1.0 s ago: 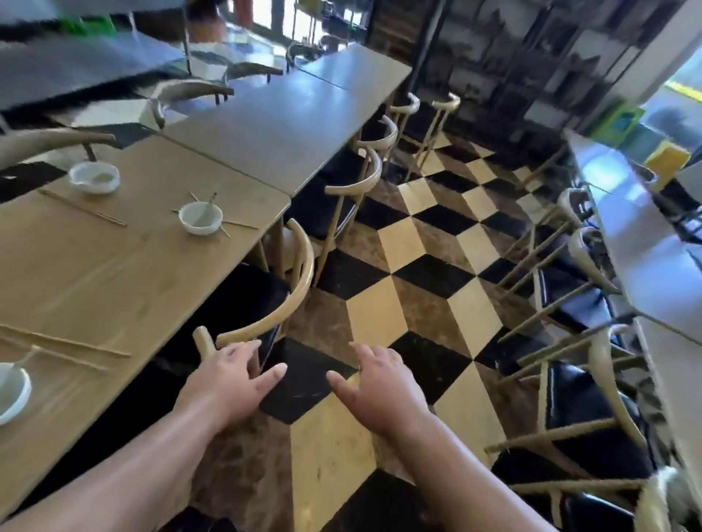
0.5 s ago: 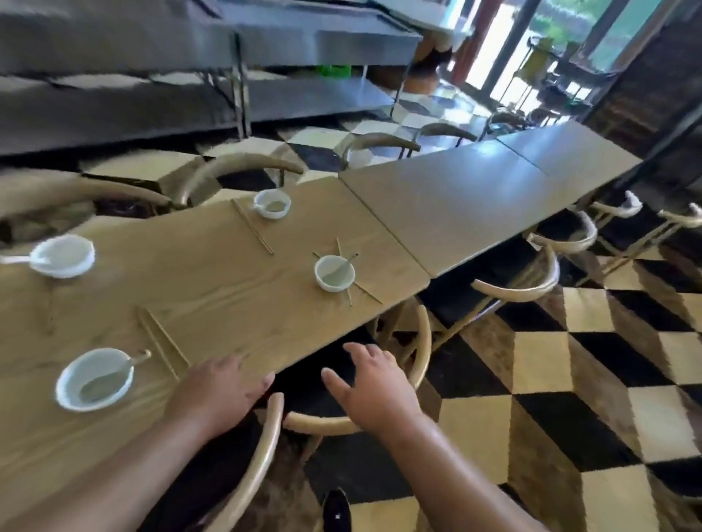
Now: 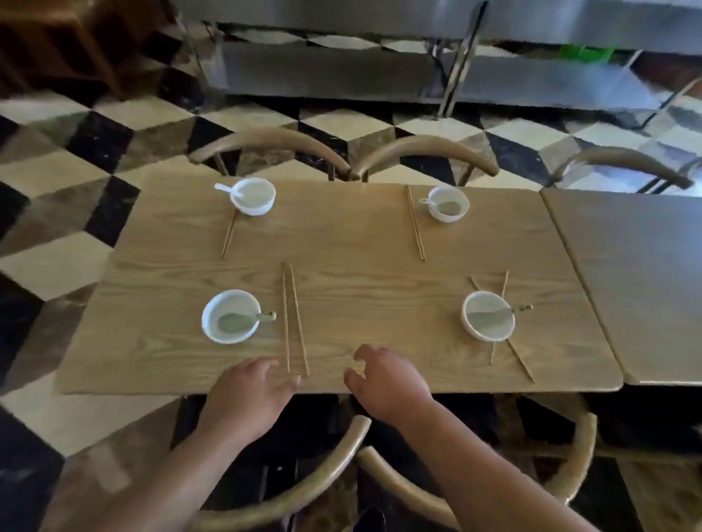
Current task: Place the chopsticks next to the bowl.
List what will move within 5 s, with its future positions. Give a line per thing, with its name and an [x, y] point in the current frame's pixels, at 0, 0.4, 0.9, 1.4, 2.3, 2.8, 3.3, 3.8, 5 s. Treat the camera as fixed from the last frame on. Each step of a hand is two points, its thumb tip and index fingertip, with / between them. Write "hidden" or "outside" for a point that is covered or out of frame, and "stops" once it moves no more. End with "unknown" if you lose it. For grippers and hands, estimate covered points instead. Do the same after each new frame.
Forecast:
left hand: [301, 373]/[278, 360] [283, 353]/[277, 359] [285, 351]/[279, 352] [277, 353]/[278, 357] [278, 354]/[278, 357] [277, 356]/[277, 358] [332, 361]/[325, 378] [498, 395]/[495, 411] [507, 355]/[509, 365]
right hand: [346, 368]/[355, 355] [306, 355]/[306, 351] [294, 351]/[295, 352] [290, 353]/[286, 353] [292, 353]/[290, 355] [290, 353]/[289, 356] [346, 360]/[346, 366] [582, 420]/[585, 433] [532, 357]/[533, 356]

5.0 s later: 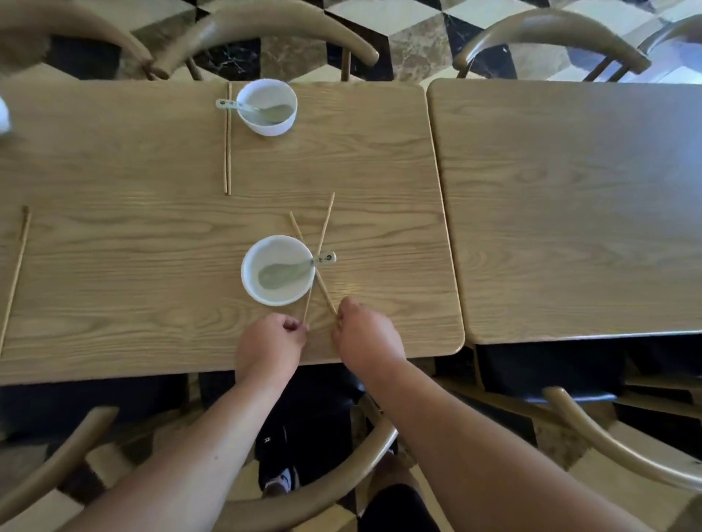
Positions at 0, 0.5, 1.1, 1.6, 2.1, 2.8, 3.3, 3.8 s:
wooden chopstick: [318, 259] [351, 262] [385, 294] [346, 266] [333, 278] stops
wooden chopstick: [316, 269] [373, 251] [396, 291] [351, 266] [337, 278] stops
left hand: [306, 321]/[304, 335] [348, 325]/[342, 341] [368, 316]/[357, 297] [340, 312]/[332, 322] [330, 331]/[330, 331] [327, 323]/[329, 323] stops
right hand: [344, 321]/[346, 320] [374, 310]/[373, 305] [442, 283]/[425, 277] [357, 293]/[357, 287] [339, 322]/[339, 321] stops

